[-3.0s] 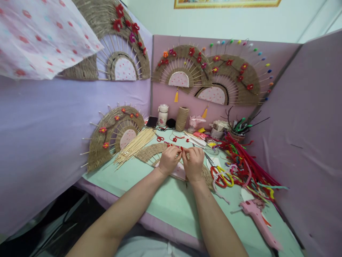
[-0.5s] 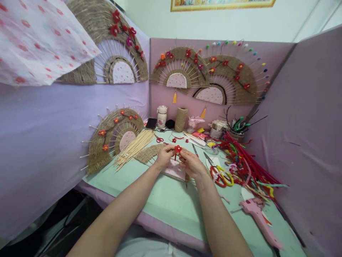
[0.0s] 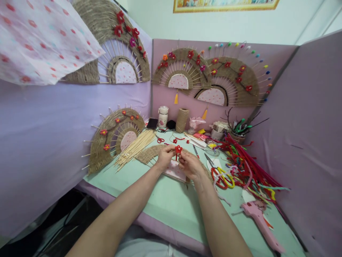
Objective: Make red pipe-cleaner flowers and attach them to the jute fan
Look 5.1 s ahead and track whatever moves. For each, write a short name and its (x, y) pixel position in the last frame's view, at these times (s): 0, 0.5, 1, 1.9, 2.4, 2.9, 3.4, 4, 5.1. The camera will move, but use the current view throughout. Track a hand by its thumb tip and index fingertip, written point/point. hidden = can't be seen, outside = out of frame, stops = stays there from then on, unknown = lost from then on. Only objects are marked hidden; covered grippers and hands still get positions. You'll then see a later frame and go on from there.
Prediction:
red pipe-cleaner flower: (178, 150) (175, 147) (176, 148) (180, 149) (181, 149) (177, 145) (181, 147) (184, 151) (160, 135)
left hand: (180, 151)/(179, 150) (176, 148)/(176, 147) (177, 149)/(178, 147) (181, 151)/(182, 150) (181, 150)/(182, 151) (178, 145)/(178, 145) (182, 153)/(180, 149) (182, 154)/(180, 150) (160, 138)/(159, 134)
right hand: (181, 152)/(181, 153) (181, 150)/(179, 150) (178, 152)/(179, 146) (180, 151)/(180, 147) (181, 151)/(180, 146) (180, 148)/(179, 146) (185, 147)/(184, 149) (191, 148)/(187, 149) (227, 139)/(225, 138)

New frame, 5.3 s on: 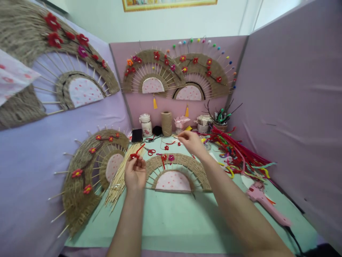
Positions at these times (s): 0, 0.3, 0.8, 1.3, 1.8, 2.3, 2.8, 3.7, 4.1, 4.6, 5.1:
red pipe-cleaner flower: (134, 156) (134, 159) (146, 158) (158, 160) (164, 161) (153, 162) (158, 163) (160, 167) (161, 167) (161, 169) (162, 170)
small red-handled scissors: (150, 151) (150, 153) (156, 149) (174, 166) (172, 165) (174, 172) (173, 172) (173, 174) (173, 176) (175, 177) (176, 179)
left hand: (138, 158)/(134, 155) (137, 160)/(134, 158) (148, 158)/(145, 157) (157, 163)/(154, 160) (166, 169)/(164, 167) (154, 164)/(150, 161) (159, 167)/(157, 162) (162, 171)/(160, 166) (162, 170)/(161, 166) (163, 172)/(162, 169) (164, 174)/(164, 169)
right hand: (179, 138)/(177, 138) (150, 150)/(149, 150) (151, 147)/(152, 147) (174, 170)/(171, 166) (172, 167)/(169, 163) (170, 175)/(169, 168) (174, 176)/(169, 167) (170, 180)/(171, 177) (171, 181)/(172, 179) (171, 186)/(175, 182) (171, 187)/(178, 185)

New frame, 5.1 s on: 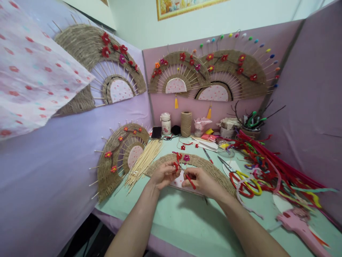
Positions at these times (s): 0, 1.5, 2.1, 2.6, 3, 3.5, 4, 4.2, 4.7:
red pipe-cleaner flower: (175, 166) (184, 170) hidden hidden hidden (189, 178) (189, 178) (189, 176) (197, 160)
small red-handled scissors: (189, 178) (196, 166) (197, 166) (195, 166) (194, 167) (176, 151) (172, 148) stops
left hand: (177, 170)/(177, 165) (186, 171)/(186, 168) (191, 173)/(190, 169) (192, 174)/(193, 176) (190, 173)/(191, 175) (174, 154)/(174, 155) unknown
right hand: (182, 184)/(189, 183) (188, 163)/(194, 163) (191, 163)/(196, 162) (191, 164)/(195, 164) (191, 166)/(193, 165) (195, 161)/(193, 154) (194, 171)/(189, 169) (192, 174)/(188, 175) (200, 158)/(200, 160)

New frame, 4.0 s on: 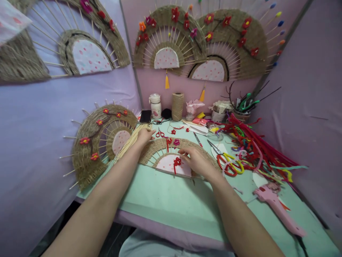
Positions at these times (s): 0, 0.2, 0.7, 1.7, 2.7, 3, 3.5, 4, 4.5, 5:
red pipe-cleaner flower: (177, 162) (178, 160) (186, 144) (185, 144) (178, 146) (178, 147) (178, 157) (178, 143) (179, 149) (178, 150)
short red pipe-cleaner stem piece: (175, 170) (175, 170) (172, 172) (160, 137) (161, 142) (161, 142) (161, 142) (161, 142) hidden hidden
right hand: (182, 155)/(178, 154) (181, 159)/(176, 159) (189, 142)/(190, 144) (189, 142)/(189, 144) (183, 145)/(181, 145) (183, 146)/(181, 147) (182, 155)/(183, 161) (184, 144)/(182, 144) (183, 146)/(182, 151) (182, 148)/(180, 153)

